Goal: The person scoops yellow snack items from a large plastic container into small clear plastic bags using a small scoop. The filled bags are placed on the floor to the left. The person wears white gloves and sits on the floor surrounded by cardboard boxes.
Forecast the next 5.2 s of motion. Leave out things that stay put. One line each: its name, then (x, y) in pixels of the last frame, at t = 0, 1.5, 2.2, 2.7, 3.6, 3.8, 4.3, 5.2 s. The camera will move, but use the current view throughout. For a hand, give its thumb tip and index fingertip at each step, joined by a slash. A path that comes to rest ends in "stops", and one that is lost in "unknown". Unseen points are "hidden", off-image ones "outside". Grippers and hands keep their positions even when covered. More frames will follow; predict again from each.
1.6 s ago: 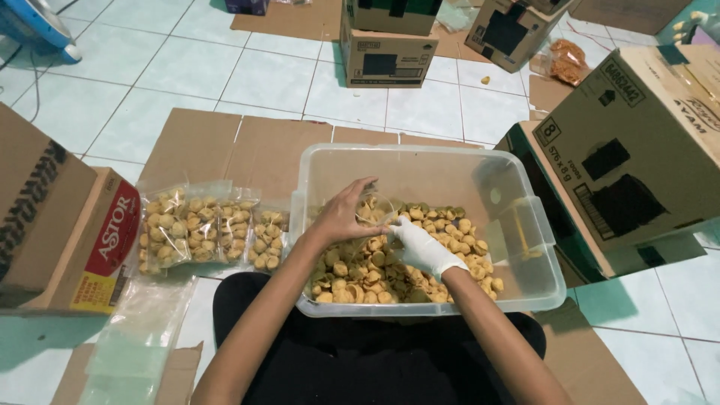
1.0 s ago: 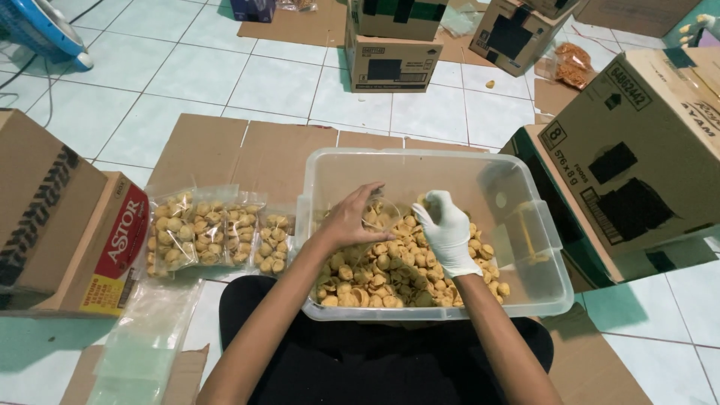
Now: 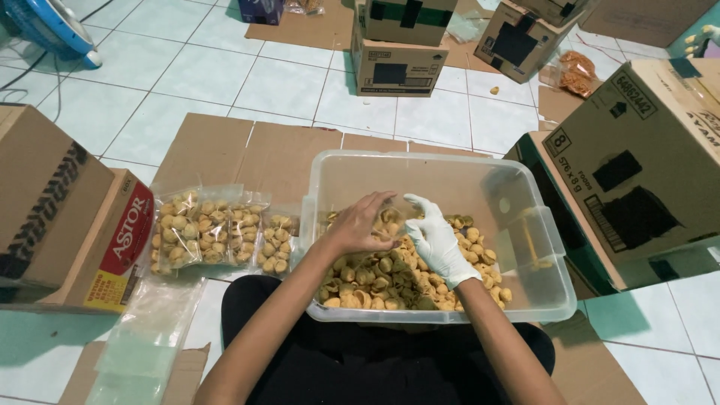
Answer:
clear plastic bag of yellow snacks: (385, 231) (382, 233) (384, 234) (383, 232) (383, 235) (380, 235) (383, 245) (377, 268)
left hand: (392, 242)/(397, 194) (389, 244)/(392, 195) (390, 243)/(392, 194) (389, 248)/(394, 199) (389, 241)/(384, 198) (391, 238)/(375, 205) (398, 250)/(399, 207) (413, 234)/(410, 244)
right hand: (408, 225)/(405, 230) (395, 305)/(388, 292) (398, 258)/(399, 244) (397, 226)/(406, 214) (386, 250)/(386, 229) (392, 245)/(394, 230) (411, 244)/(415, 237) (405, 259)/(400, 247)

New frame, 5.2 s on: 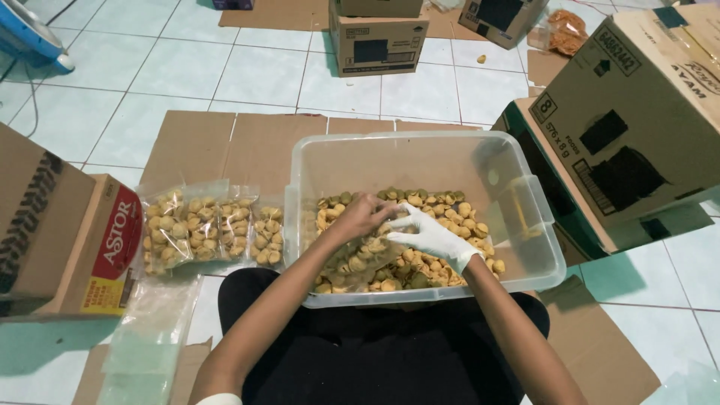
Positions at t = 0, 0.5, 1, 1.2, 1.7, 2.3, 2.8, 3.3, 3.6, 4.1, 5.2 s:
clear plastic bag of yellow snacks: (362, 250) (364, 245) (365, 240) (368, 238) (373, 234) (374, 236) (372, 241) (372, 237) (375, 230) (384, 221) (389, 239)
left hand: (397, 213)/(395, 223) (395, 200)/(396, 215) (398, 196)/(391, 205) (396, 200)/(387, 204) (391, 194)/(380, 204) (392, 208)/(388, 211) (393, 214)/(385, 218) (389, 203)/(385, 208) (382, 196)/(381, 201) (381, 187)/(378, 196) (390, 216)/(388, 213)
right hand: (389, 239)/(384, 227) (386, 240)/(384, 217) (385, 230)/(388, 223) (391, 223)/(397, 218) (402, 215)/(408, 212) (398, 220)/(404, 212) (395, 229)/(399, 226) (396, 237)/(401, 235) (401, 233)/(405, 231) (425, 213)/(425, 209) (403, 223)/(405, 214)

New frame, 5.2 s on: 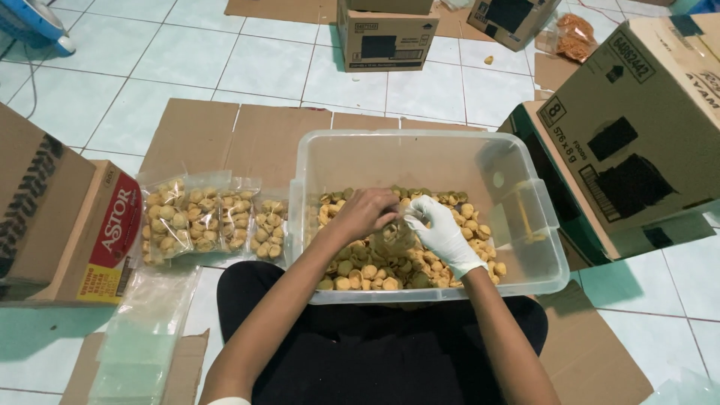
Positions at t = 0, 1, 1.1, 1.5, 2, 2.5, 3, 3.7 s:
left hand: (394, 215)/(392, 212) (388, 210)/(382, 207) (387, 212)/(378, 207) (386, 212)/(378, 207) (381, 212)/(373, 207) (380, 212)/(374, 206) (392, 215)/(392, 211) (378, 208)/(373, 203)
right hand: (407, 222)/(409, 214) (412, 214)/(416, 210) (415, 214)/(418, 209) (418, 213)/(421, 207) (425, 212)/(428, 206) (424, 212)/(428, 207) (405, 224)/(409, 217) (421, 214)/(422, 212)

